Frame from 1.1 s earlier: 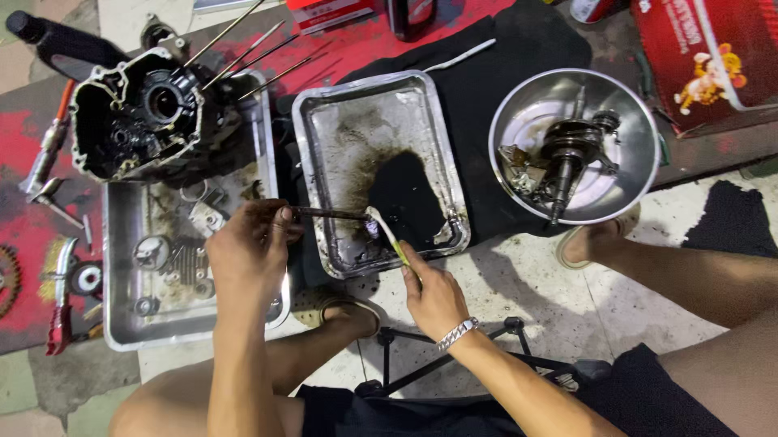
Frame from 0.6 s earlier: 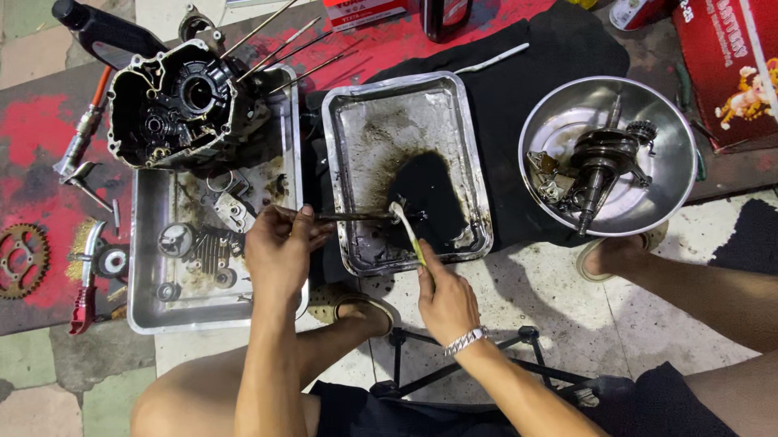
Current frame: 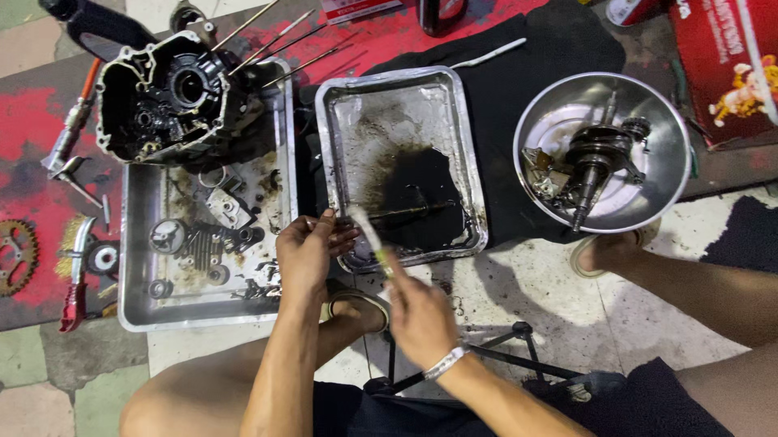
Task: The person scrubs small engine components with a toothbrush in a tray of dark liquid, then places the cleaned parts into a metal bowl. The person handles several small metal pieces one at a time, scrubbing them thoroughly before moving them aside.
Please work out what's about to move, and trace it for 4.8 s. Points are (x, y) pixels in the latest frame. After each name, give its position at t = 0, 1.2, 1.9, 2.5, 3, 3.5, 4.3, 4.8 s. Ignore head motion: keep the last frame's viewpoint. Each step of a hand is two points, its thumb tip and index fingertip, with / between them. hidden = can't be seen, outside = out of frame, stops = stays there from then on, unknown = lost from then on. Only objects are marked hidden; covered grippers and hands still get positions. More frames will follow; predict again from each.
white and yellow-green toothbrush: (379, 252) (451, 227) (452, 238) (463, 248) (425, 245) (444, 242) (439, 245) (445, 241)
long dark metal shaft: (387, 215) (416, 199) (413, 196) (372, 199) (370, 214) (371, 209) (365, 221) (371, 229)
left hand: (328, 213)/(328, 228) (423, 199)/(415, 186) (416, 187)/(401, 188) (340, 186)/(332, 187) (322, 200)/(315, 207) (331, 201)/(330, 206) (331, 214)/(327, 227) (337, 238)/(324, 243)
right hand: (390, 286)/(390, 247) (460, 264)/(466, 227) (459, 276)/(467, 241) (464, 272)/(471, 243) (432, 270)/(438, 243) (447, 265)/(452, 240) (442, 270)/(443, 241) (448, 265)/(449, 234)

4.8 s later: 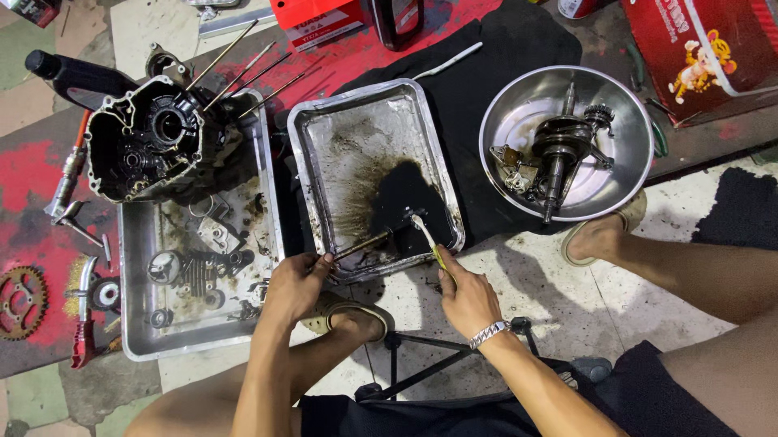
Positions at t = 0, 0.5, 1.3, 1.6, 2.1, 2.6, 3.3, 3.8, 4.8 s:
white and yellow-green toothbrush: (435, 250) (411, 258) (419, 252) (409, 258) (421, 253) (410, 263) (409, 260) (419, 256) (419, 259)
left hand: (330, 257)/(320, 264) (323, 252)/(322, 270) (324, 253)/(318, 276) (324, 251)/(317, 275) (322, 254)/(317, 273) (318, 255)/(322, 275) (319, 255)/(323, 271) (322, 251)/(316, 273) (330, 245)/(320, 246)
right hand: (441, 273)/(439, 243) (422, 281)/(414, 259) (430, 275)/(428, 249) (421, 281)/(419, 253) (423, 277)/(416, 251) (415, 284)/(411, 257) (420, 280)/(417, 252) (424, 271)/(417, 246) (430, 280)/(424, 260)

